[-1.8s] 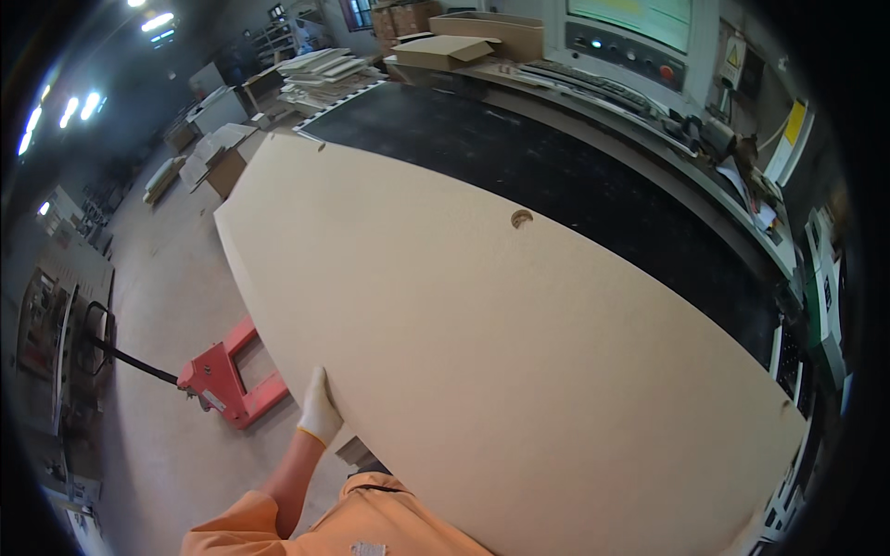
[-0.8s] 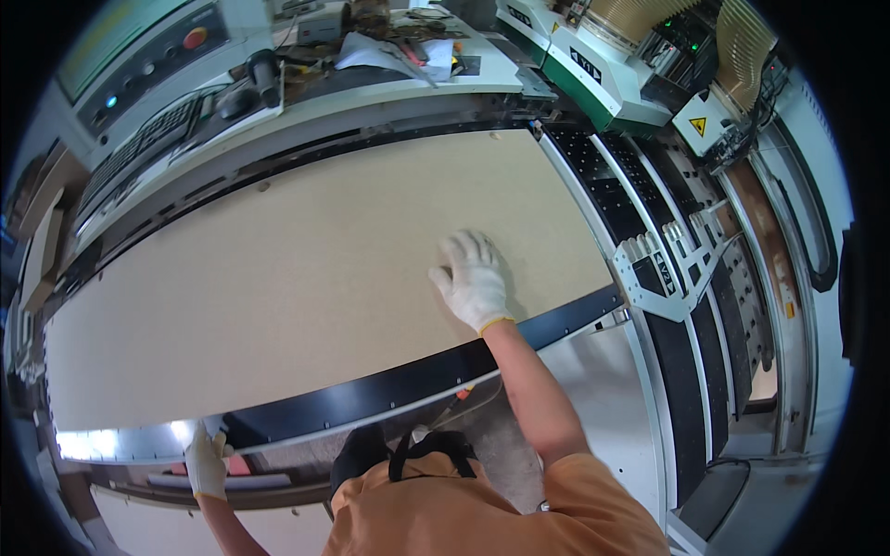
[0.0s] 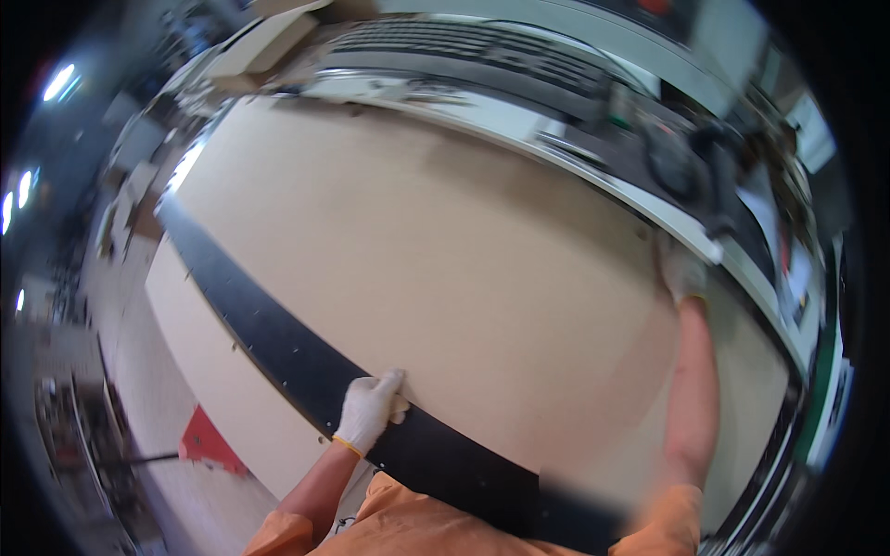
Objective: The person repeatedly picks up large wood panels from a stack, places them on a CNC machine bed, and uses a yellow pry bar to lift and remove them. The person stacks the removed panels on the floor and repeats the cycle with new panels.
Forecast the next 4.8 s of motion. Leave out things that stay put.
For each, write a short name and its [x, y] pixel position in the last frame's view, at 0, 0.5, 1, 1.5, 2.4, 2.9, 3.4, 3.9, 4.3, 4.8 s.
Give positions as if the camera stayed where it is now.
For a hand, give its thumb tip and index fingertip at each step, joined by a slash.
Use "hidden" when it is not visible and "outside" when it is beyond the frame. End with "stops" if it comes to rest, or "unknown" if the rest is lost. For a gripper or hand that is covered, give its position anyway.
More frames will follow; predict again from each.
large beige wood panel: [445, 264] [470, 271] [640, 364] [573, 311] [559, 300] [561, 304] [557, 282] [694, 412] stops
yellow air blow gun: outside outside outside outside outside outside outside [525, 540] [461, 533] [438, 544]
left hand: [398, 371]/[398, 405] [423, 378]/[427, 414] [424, 372]/[427, 397] [443, 375]/[441, 399] [459, 375]/[462, 393] [482, 413]/[471, 428] [494, 422]/[471, 442] [488, 428]/[472, 446] [327, 456]/[340, 465] [336, 423]/[334, 448]
right hand: [662, 243]/[668, 224] [614, 376]/[634, 333] [573, 483]/[618, 445] [581, 475]/[628, 444] [596, 482]/[628, 472] [544, 497]/[553, 488] [621, 544]/[616, 539] outside/[507, 548] outside/[468, 552] outside

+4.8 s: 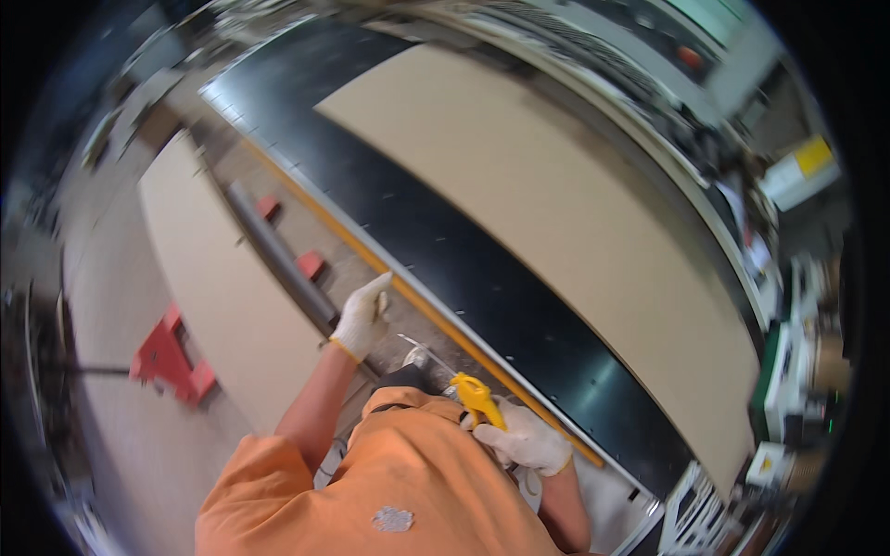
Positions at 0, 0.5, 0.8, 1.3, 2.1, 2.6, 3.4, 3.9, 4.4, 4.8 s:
yellow air blow gun: [477, 399] [540, 417] [573, 434] [613, 548] [641, 465] [564, 400] [533, 400] [524, 392] [512, 381] [528, 388]
left hand: [387, 272]/[378, 296] [529, 261]/[506, 276] [522, 254]/[498, 275] [556, 336]/[527, 348] [533, 273]/[513, 296] [490, 247]/[476, 270] [475, 232]/[466, 247] [483, 248]/[470, 259] [493, 258]/[479, 267] [517, 281]/[503, 286]
right hand: [477, 428]/[474, 427] [497, 440]/[485, 428] [515, 439]/[503, 427] [588, 527]/[578, 523] [604, 472]/[584, 456] [522, 420]/[511, 417] [497, 417]/[488, 417] [491, 412]/[486, 417] [480, 402]/[478, 422] [484, 403]/[478, 407]

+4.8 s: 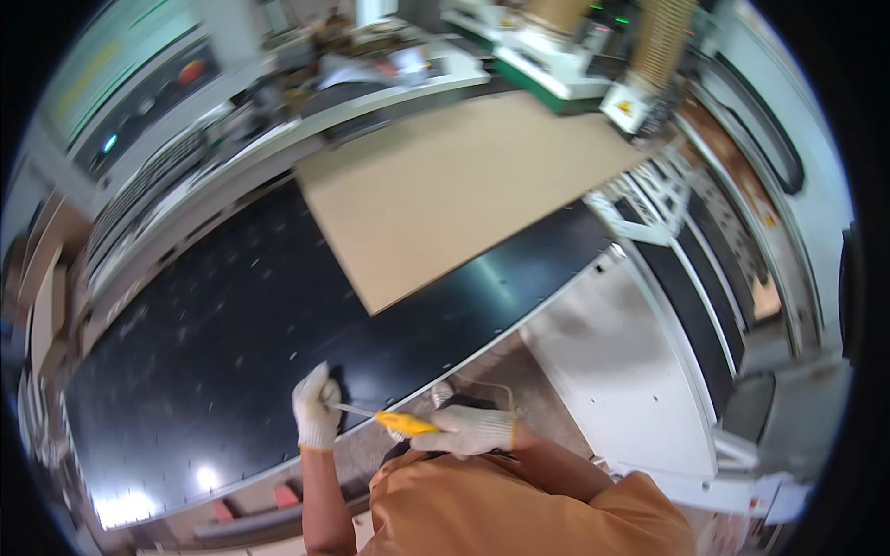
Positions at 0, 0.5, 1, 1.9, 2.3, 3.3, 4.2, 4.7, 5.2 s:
yellow air blow gun: [403, 423] [441, 335] [666, 375] [426, 332] [384, 328] [381, 347] [385, 321] [388, 304] [388, 304]
left hand: [320, 366]/[321, 382] [301, 332]/[308, 355] [419, 253]/[412, 270] [265, 347]/[280, 354] [263, 338]/[277, 350] [268, 320]/[281, 335] [291, 313]/[302, 337] [306, 300]/[310, 323] [308, 298]/[312, 323]
right hand: [420, 444]/[428, 440] [454, 357]/[451, 358] [664, 363]/[648, 365] [435, 335]/[440, 353] [394, 329]/[394, 347] [393, 351]/[393, 365] [391, 322]/[390, 340] [398, 303]/[392, 327] [399, 301]/[392, 328]

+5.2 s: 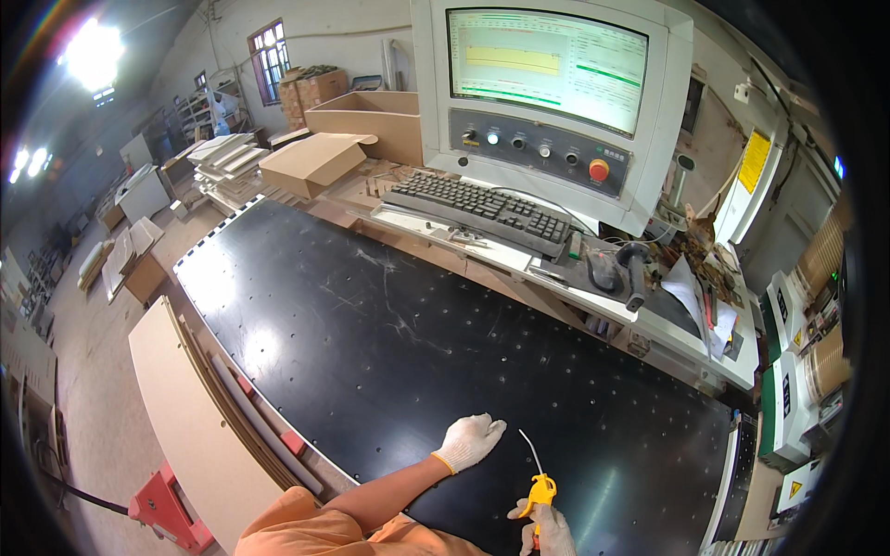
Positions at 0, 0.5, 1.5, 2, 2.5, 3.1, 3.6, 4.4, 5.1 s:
yellow air blow gun: [541, 493] [541, 493] [505, 497] [506, 491] [479, 486] [687, 537] [761, 520] [767, 513] [766, 513]
left hand: [504, 422]/[484, 434] [504, 419]/[486, 428] [501, 412]/[482, 425] [503, 421]/[484, 434] [471, 399]/[460, 414] [520, 457]/[497, 477] [565, 521]/[546, 530] [592, 515]/[570, 528] [581, 517]/[562, 531]
right hand: [550, 503]/[521, 505] [549, 504]/[521, 505] [505, 510]/[492, 514] [505, 505]/[494, 510] [469, 521]/[466, 508] [663, 544]/[666, 543] [749, 531]/[751, 534] [759, 523]/[759, 526] [758, 525]/[757, 528]

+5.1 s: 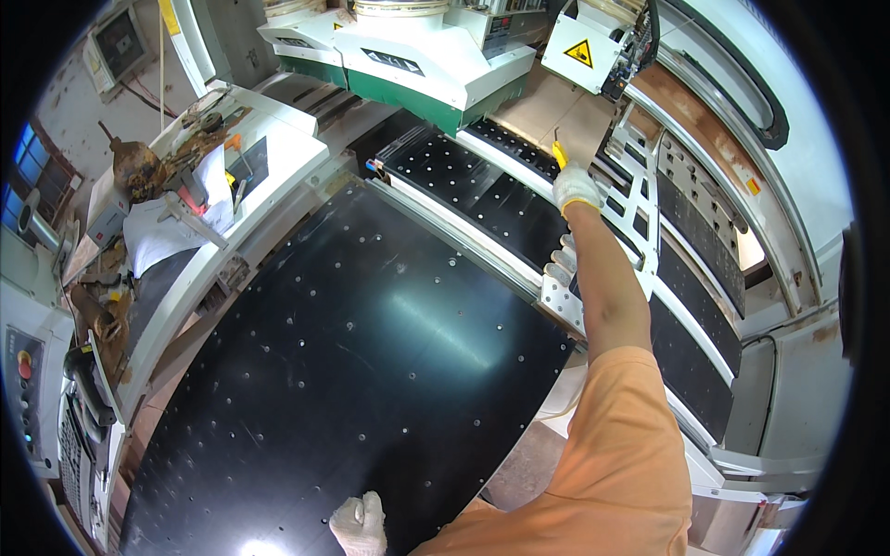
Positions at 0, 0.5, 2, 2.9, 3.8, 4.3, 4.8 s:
large beige wood panel: [559, 114] [559, 114] [559, 114] [559, 114] [271, 410] [226, 510] [290, 540]
yellow air blow gun: [559, 154] [542, 164] [541, 161] [547, 180] [498, 406] [465, 494] [465, 494]
left hand: [366, 497]/[375, 524] [363, 509]/[359, 523] [304, 489]/[302, 499] [299, 490]/[288, 485] [239, 507]/[233, 504] [240, 533]/[236, 528] outside
right hand: [567, 172]/[571, 171] [548, 184]/[554, 182] [548, 182]/[554, 178] [548, 199]/[555, 194] [466, 449]/[458, 436] [461, 270]/[477, 242] [526, 352]/[544, 322]

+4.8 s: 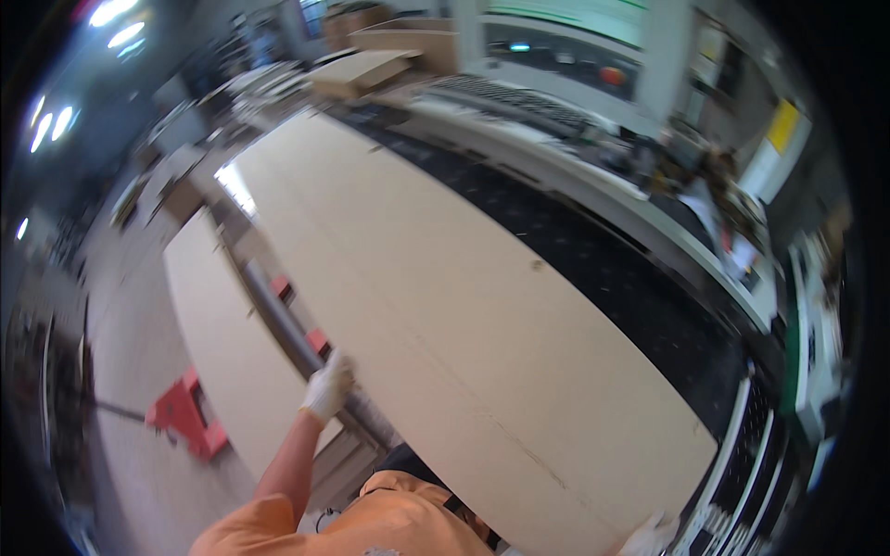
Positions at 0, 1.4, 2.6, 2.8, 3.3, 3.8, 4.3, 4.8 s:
large beige wood panel: [466, 327] outside outside outside outside outside outside hidden
large beige wood panel: [229, 341] [229, 341] [229, 341] [229, 341] [229, 341] [271, 379] [254, 391] [300, 445]
left hand: [338, 350]/[350, 364] outside outside outside [271, 550]/outside [273, 488]/[293, 498] [287, 519]/[302, 528] [221, 447]/[239, 451]
right hand: [665, 511]/[679, 519] [376, 425]/[420, 416] outside outside [340, 494]/[355, 488] [346, 422]/[365, 420] [352, 465]/[356, 459] outside

